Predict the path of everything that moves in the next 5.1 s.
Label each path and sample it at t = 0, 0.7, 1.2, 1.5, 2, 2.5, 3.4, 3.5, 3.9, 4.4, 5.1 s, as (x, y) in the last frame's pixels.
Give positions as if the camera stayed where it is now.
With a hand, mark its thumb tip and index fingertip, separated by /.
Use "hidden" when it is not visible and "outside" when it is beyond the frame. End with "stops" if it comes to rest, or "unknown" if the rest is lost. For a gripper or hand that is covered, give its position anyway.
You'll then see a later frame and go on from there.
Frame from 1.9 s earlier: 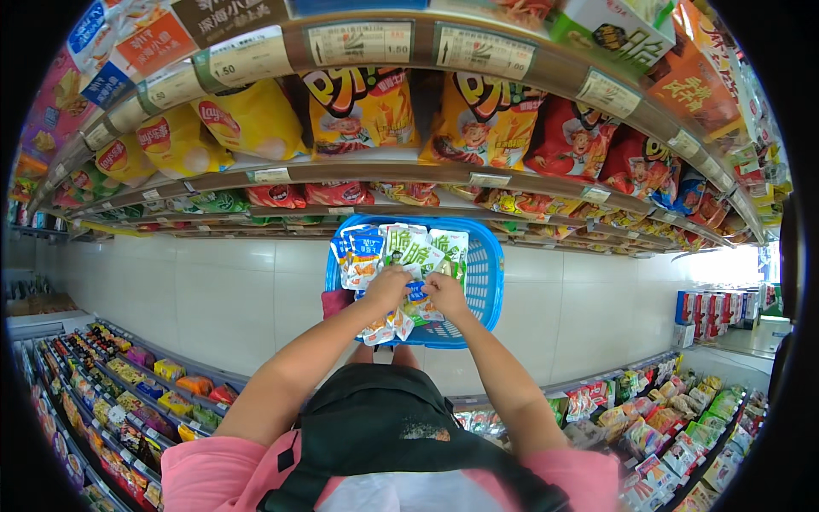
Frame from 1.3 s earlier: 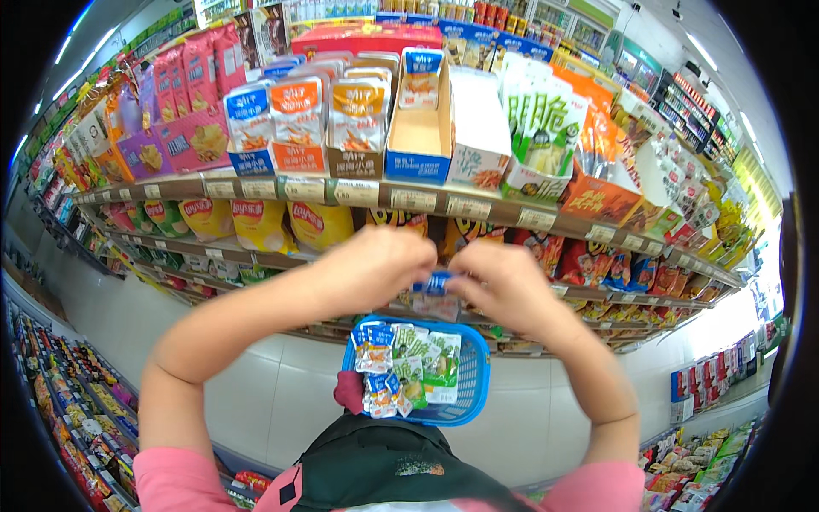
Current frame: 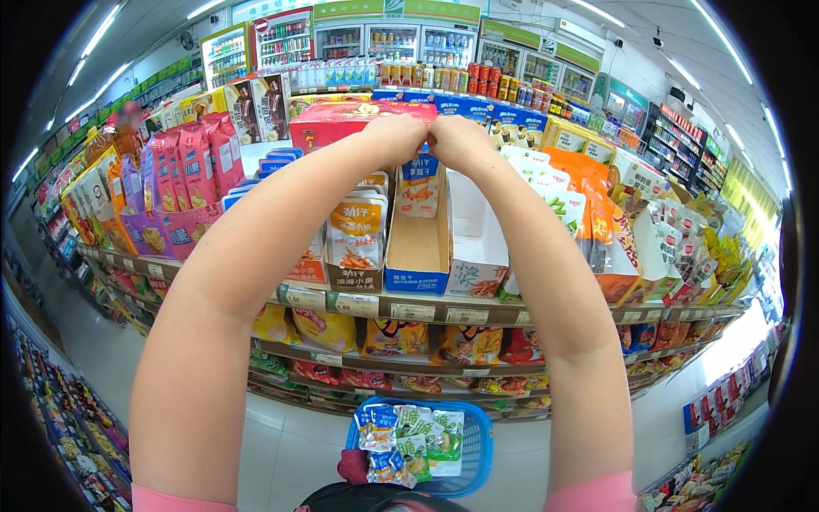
blue and white dried tofu packet: (398, 468) (398, 468) (398, 468) (398, 468) (398, 468) (401, 472) (438, 360) (443, 273) (429, 146) (416, 179) (415, 183)
left hand: (410, 156)/(409, 152) (404, 126)/(412, 120) (394, 150)/(398, 145) (396, 156)/(398, 152) (416, 323)/(422, 309) (394, 458)/(383, 458) (417, 335)/(415, 324) (422, 235)/(419, 220) (411, 117)/(409, 111) (400, 151)/(398, 145) (409, 142)/(406, 136)
right hand: (441, 146)/(433, 145) (446, 154)/(442, 151) (434, 171)/(413, 148) (434, 165)/(419, 151) (447, 309)/(444, 295) (411, 463)/(411, 463) (466, 341)/(476, 334) (474, 248)/(484, 242) (446, 129)/(455, 126) (430, 157)/(433, 150) (435, 154)/(437, 143)

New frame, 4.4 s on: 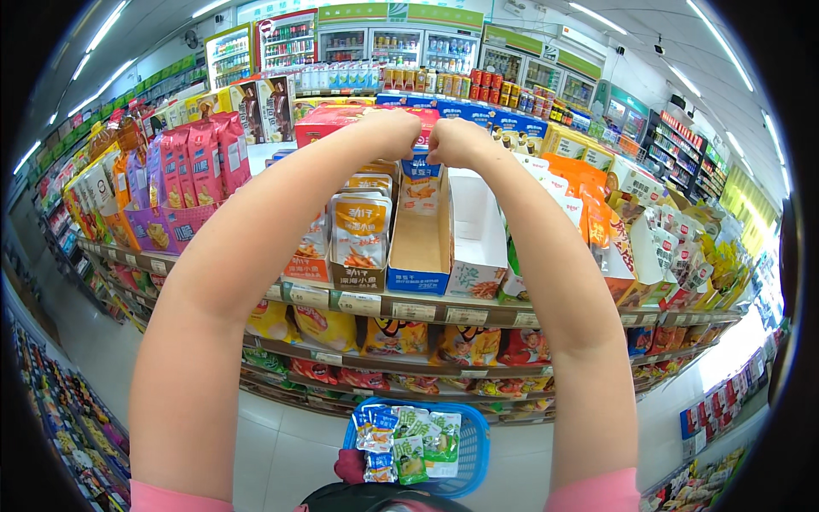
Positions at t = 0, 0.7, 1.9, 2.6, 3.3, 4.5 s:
blue and white dried tofu packet: (420, 183) (418, 186) hidden (415, 205) (415, 205) hidden
blue and white dried tofu packet: (379, 467) (379, 467) (382, 475) (401, 436) (432, 157) (417, 197)
left hand: (405, 155)/(403, 149) (414, 147)/(411, 140) (373, 460)/(366, 461) (391, 425)/(391, 418) (420, 130)/(418, 120) (414, 148)/(412, 144)
right hand: (433, 161)/(437, 155) (439, 159)/(441, 148) (391, 459)/(396, 460) (424, 427)/(426, 420) (456, 140)/(462, 134) (443, 157)/(438, 153)

